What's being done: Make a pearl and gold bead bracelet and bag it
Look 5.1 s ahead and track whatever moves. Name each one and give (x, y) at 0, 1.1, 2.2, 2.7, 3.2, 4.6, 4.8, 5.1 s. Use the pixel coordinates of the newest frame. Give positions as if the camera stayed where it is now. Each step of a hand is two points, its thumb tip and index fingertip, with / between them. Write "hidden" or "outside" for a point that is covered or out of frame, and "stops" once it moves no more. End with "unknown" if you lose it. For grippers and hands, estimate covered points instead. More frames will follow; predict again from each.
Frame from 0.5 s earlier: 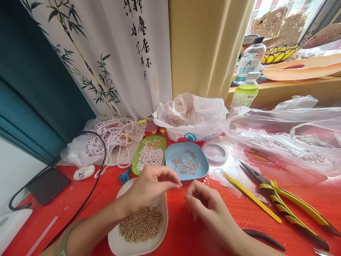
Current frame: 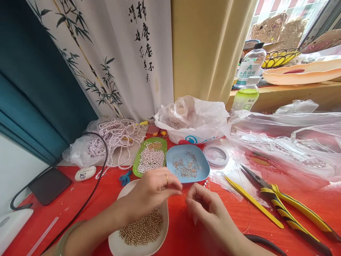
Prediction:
beading wire strung with pearls: (206, 185) (201, 183) (202, 216) (202, 217) (200, 214) (189, 216) (194, 212) (194, 216)
left hand: (180, 191)/(184, 193) (154, 162)/(156, 165) (183, 184)/(182, 180) (184, 190)/(186, 187) (182, 187)/(183, 188) unknown
right hand: (188, 199)/(193, 209) (182, 193)/(187, 208) (188, 197)/(195, 208) (186, 195)/(193, 208) (188, 188)/(189, 199) (180, 191)/(184, 202) (182, 193)/(187, 205) (181, 194)/(185, 207)

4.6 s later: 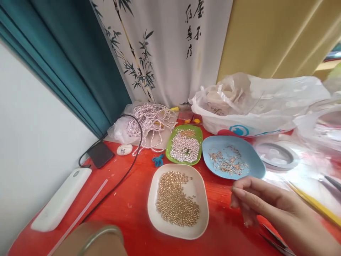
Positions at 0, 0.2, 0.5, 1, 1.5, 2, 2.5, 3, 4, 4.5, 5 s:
white tray of gold beads: (178, 201) (178, 201) (178, 201) (196, 204) (199, 208) stops
beading wire strung with pearls: (246, 222) (253, 220) (251, 224) (254, 224) stops
right hand: (232, 189)/(235, 202) (235, 193)/(239, 207) (231, 193)/(234, 208) (227, 193)/(230, 205) (228, 192)/(232, 205) (228, 193)/(230, 206) (227, 190)/(231, 203) (225, 191)/(229, 205) stops

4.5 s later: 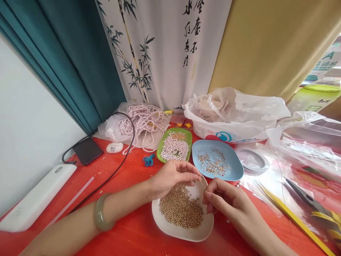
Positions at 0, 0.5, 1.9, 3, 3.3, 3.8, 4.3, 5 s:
beading wire strung with pearls: (228, 220) (229, 221) (245, 187) (246, 188) (246, 187) (245, 193) (240, 196) (234, 204)
left hand: (201, 178)/(201, 176) (202, 177)/(199, 176) (203, 182)/(202, 180) (170, 147)/(173, 148) (173, 150)/(177, 150) (243, 199)/(238, 206) unknown
right hand: (206, 192)/(210, 204) (206, 191)/(210, 203) (212, 200)/(213, 204) (207, 188)/(209, 202) (209, 186)/(211, 200) (236, 166)/(236, 175) (232, 169)/(232, 181) (223, 178)/(224, 189)

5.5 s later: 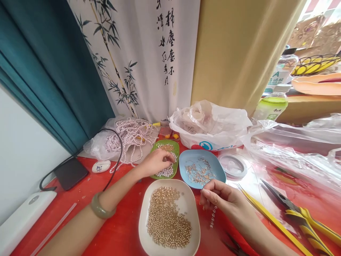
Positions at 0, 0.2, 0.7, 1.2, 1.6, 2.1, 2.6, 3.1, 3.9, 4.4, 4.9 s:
beading wire strung with pearls: (213, 215) (213, 216) (214, 218) (215, 219) (219, 223) (222, 227) (223, 230) (224, 231) (224, 233) (224, 231) (228, 236)
small pink pearl bead: hidden hidden hidden hidden (193, 175) (194, 178) (194, 180) (194, 181) (195, 183) (194, 185) (195, 187)
left hand: (169, 161)/(174, 162) (171, 159)/(175, 158) (173, 161)/(176, 161) (179, 160)/(179, 159) (193, 177)/(192, 175) (194, 177)/(195, 176) (197, 182)/(192, 178) (197, 184)/(192, 180) (196, 185)/(193, 181) (197, 187)/(194, 183) (197, 186)/(195, 185)
right hand: (201, 188)/(205, 200) (201, 188)/(204, 201) (200, 189)/(202, 202) (200, 190)/(202, 203) (199, 191)/(204, 207) (198, 194)/(204, 210) (199, 195)/(205, 211) (197, 194)/(205, 210) (197, 196)/(205, 211) stops

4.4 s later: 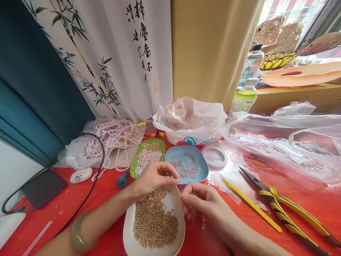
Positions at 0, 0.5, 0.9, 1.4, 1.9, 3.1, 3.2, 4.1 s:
beading wire strung with pearls: (204, 222) (208, 225) (208, 228) (207, 223) (205, 220) (189, 209) (189, 209) (188, 194)
small pink pearl bead: (177, 181) (178, 183) (179, 186) (182, 188) hidden hidden hidden hidden
left hand: (180, 183)/(177, 179) (180, 182)/(178, 181) (181, 185)/(179, 183) (183, 184)/(185, 187) (180, 178)/(182, 180) (153, 163)/(156, 163) (152, 160)/(155, 161) (158, 163)/(161, 165)
right hand: (180, 194)/(186, 205) (181, 192)/(188, 207) (180, 192)/(188, 206) (182, 191)/(180, 195) (184, 188)/(185, 197) (182, 191)/(181, 196) (184, 188)/(183, 195) (193, 173)/(195, 181)

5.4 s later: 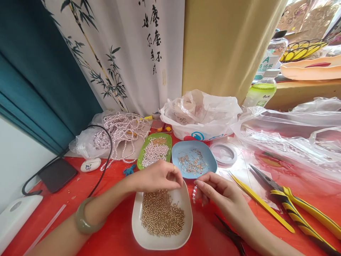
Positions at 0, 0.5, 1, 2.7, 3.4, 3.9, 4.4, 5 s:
beading wire strung with pearls: (194, 193) (196, 196) (195, 197) (213, 183) (208, 181) (194, 187) (191, 187) (195, 191)
left hand: (179, 186)/(183, 188) (191, 181)/(190, 180) (192, 183)/(190, 184) unknown
right hand: (196, 181)/(197, 191) (196, 195)/(197, 206) (197, 196)/(197, 205) (220, 157)/(219, 164) (218, 152)/(216, 156) (199, 177)/(200, 184) (196, 179)/(196, 187) (196, 182)/(199, 191)

